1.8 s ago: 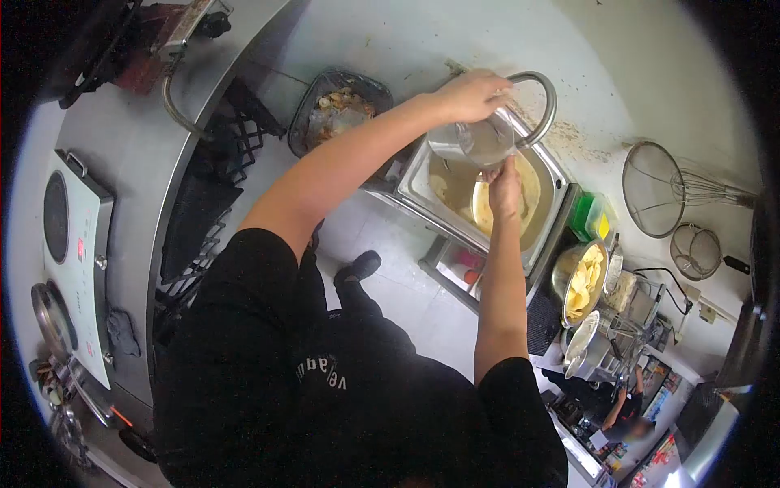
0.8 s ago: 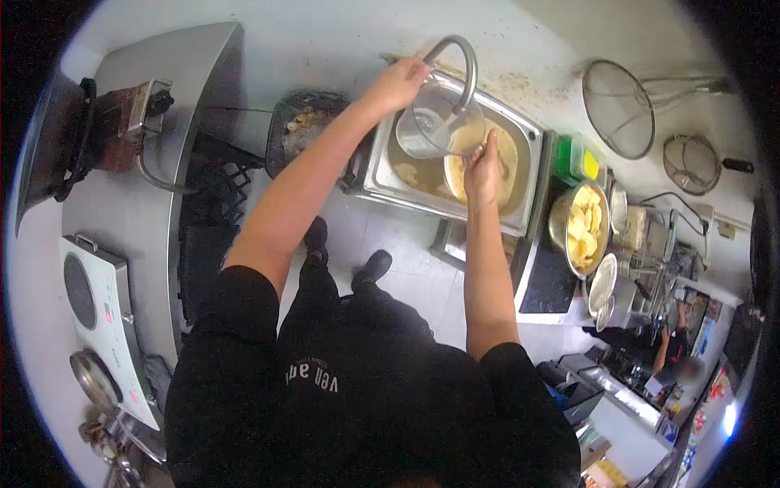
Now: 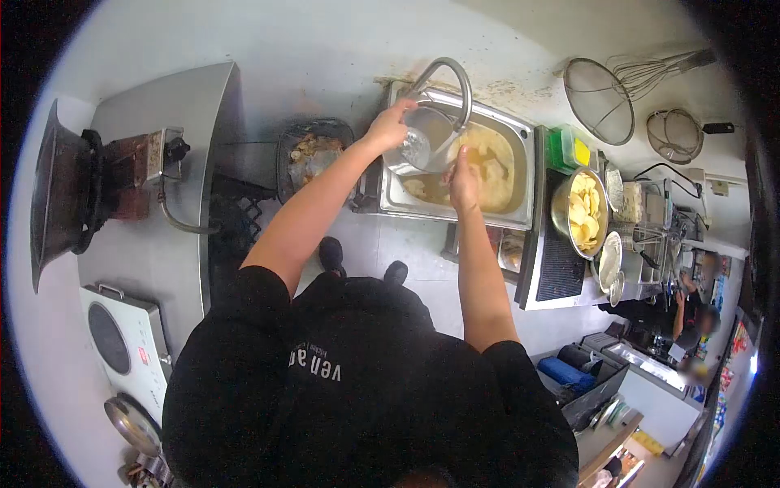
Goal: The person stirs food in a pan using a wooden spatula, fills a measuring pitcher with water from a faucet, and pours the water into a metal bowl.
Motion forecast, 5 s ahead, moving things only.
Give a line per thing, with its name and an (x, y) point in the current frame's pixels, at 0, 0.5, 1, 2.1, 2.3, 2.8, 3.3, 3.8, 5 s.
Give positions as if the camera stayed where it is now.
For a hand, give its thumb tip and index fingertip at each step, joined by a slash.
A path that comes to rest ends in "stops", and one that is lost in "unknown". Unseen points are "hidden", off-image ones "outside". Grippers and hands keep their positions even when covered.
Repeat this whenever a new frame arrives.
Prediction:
left hand: (400, 128)/(413, 108) (397, 135)/(405, 102) (392, 131)/(400, 110) stops

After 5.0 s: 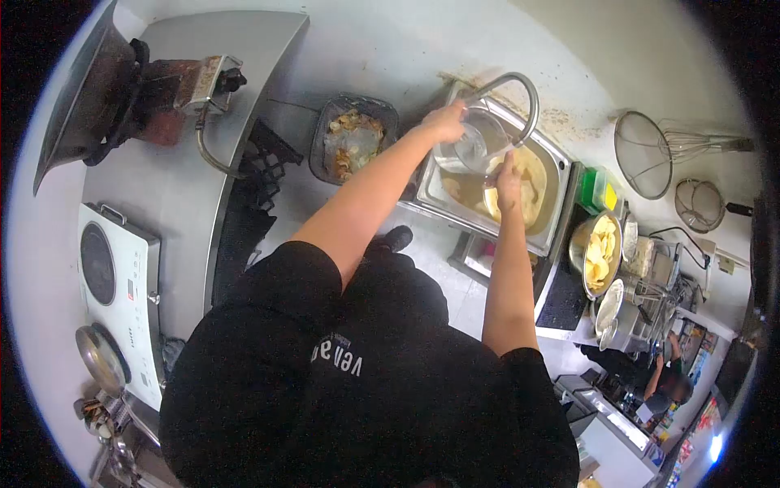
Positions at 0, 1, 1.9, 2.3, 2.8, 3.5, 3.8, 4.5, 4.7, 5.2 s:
clear plastic measuring pitcher: (474, 142) (476, 142) (475, 143) (468, 144) (468, 141) (474, 143) (474, 143) (471, 146) (472, 150) (491, 153)
left hand: (458, 128)/(461, 107) (460, 127)/(464, 108) (455, 129)/(462, 105) (454, 123)/(464, 106) (449, 122)/(461, 107) (454, 123)/(459, 105) (456, 125)/(458, 107) (458, 124)/(457, 110) (461, 125)/(458, 116) (481, 111)/(485, 108)
right hand: (509, 153)/(496, 174) (509, 152)/(496, 177) (509, 153)/(496, 178) (511, 152)/(489, 176) (514, 154)/(492, 180) (508, 150)/(491, 175) (507, 152)/(495, 175) (511, 152)/(496, 169) (506, 157)/(496, 164) (514, 172)/(511, 173)

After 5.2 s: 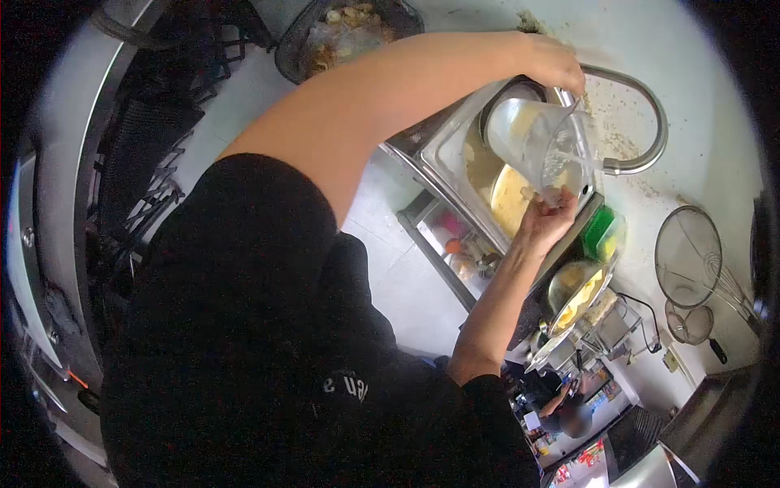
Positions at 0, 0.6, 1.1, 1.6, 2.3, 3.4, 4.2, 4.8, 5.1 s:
clear plastic measuring pitcher: (545, 145) (554, 153) (550, 156) (544, 258) (522, 355) (517, 351) (519, 352) (524, 360) (522, 361)
left hand: (577, 93)/(578, 91) (562, 97)/(566, 89) (562, 99)/(568, 93) unknown
right hand: (568, 190)/(565, 189) (582, 194)/(579, 196) (585, 199)/(581, 209) unknown

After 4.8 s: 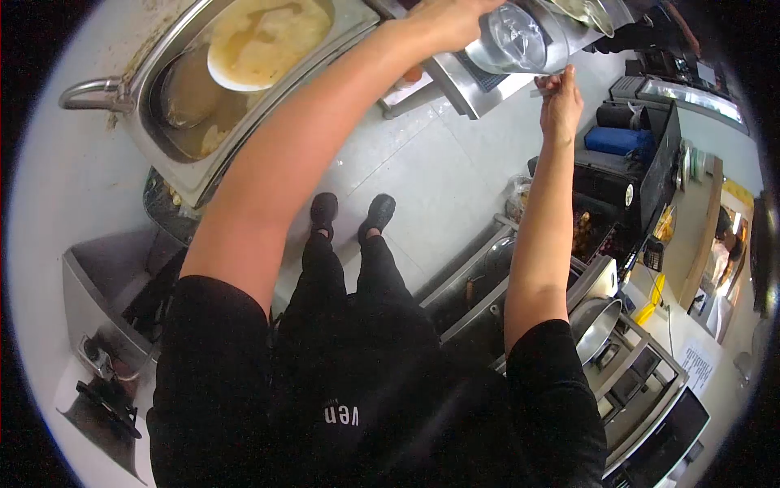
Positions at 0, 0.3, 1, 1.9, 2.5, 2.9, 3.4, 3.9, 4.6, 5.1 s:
clear plastic measuring pitcher: (517, 38) (521, 41) (546, 74) (580, 394) (585, 395) (587, 393) (588, 369) (626, 359) (229, 112) (163, 90)
left hand: (468, 12)/outside (477, 9)/outside (528, 47)/(543, 41) (594, 347)/(599, 348) (574, 350)/(576, 347) (574, 347)/(577, 346) (565, 345)/(583, 349) (544, 309)/(570, 303) (130, 114)/(113, 105) (107, 106)/(107, 94)
right hand: (571, 70)/(555, 73) (572, 71)/(553, 77) (583, 119)/(570, 129) (587, 406)/(578, 410) (596, 400)/(586, 405) (602, 389)/(593, 397) (604, 361)/(603, 366) (638, 341)/(637, 347) (253, 114)/(286, 117) (159, 39)/(168, 67)

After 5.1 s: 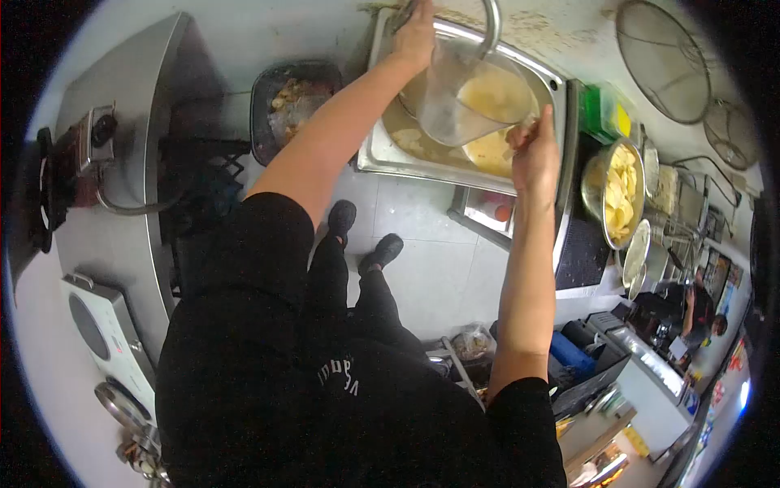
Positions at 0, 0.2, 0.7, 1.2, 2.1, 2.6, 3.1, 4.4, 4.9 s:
clear plastic measuring pitcher: (473, 98) (461, 77) (463, 68) (459, 75) (457, 72) (458, 73) (459, 78) (470, 72) (467, 72)
left hand: (426, 19)/(430, 8) (426, 27)/(424, 28) (399, 57)/(394, 41) (453, 108)/(412, 75) (448, 102)/(406, 77) (447, 102)/(407, 76) (446, 105)/(407, 81) (444, 110)/(418, 69) (443, 111)/(419, 69)
right hand: (547, 109)/(528, 132) (543, 87)/(526, 109) (539, 63)/(537, 92) (536, 63)/(530, 84) (533, 59)/(526, 78) (535, 60)/(526, 79) (533, 63)/(528, 84) (542, 75)/(531, 89) (541, 78)/(527, 97)

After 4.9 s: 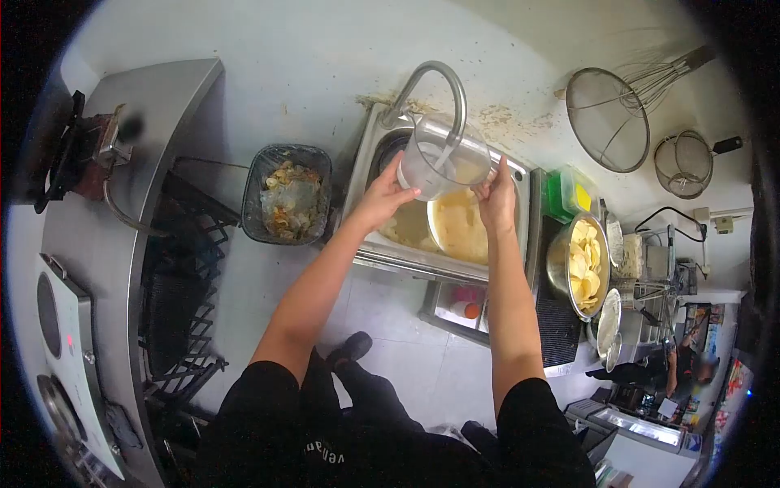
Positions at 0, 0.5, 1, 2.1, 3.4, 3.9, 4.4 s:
clear plastic measuring pitcher: (440, 159) (441, 161) (444, 159) (436, 183) (566, 343) stops
left hand: (418, 192)/(400, 156) (416, 191)/(403, 155) (412, 187)/(403, 146) (408, 213)/(398, 175) (545, 350)/(550, 323) (543, 350)/(546, 323) (510, 347)/(515, 327)
right hand: (502, 160)/(490, 178) (503, 164)/(486, 174) (504, 168)/(483, 173) (499, 199)/(479, 214) (592, 371)/(576, 374) (588, 371)/(571, 374) (586, 383)/(574, 370)

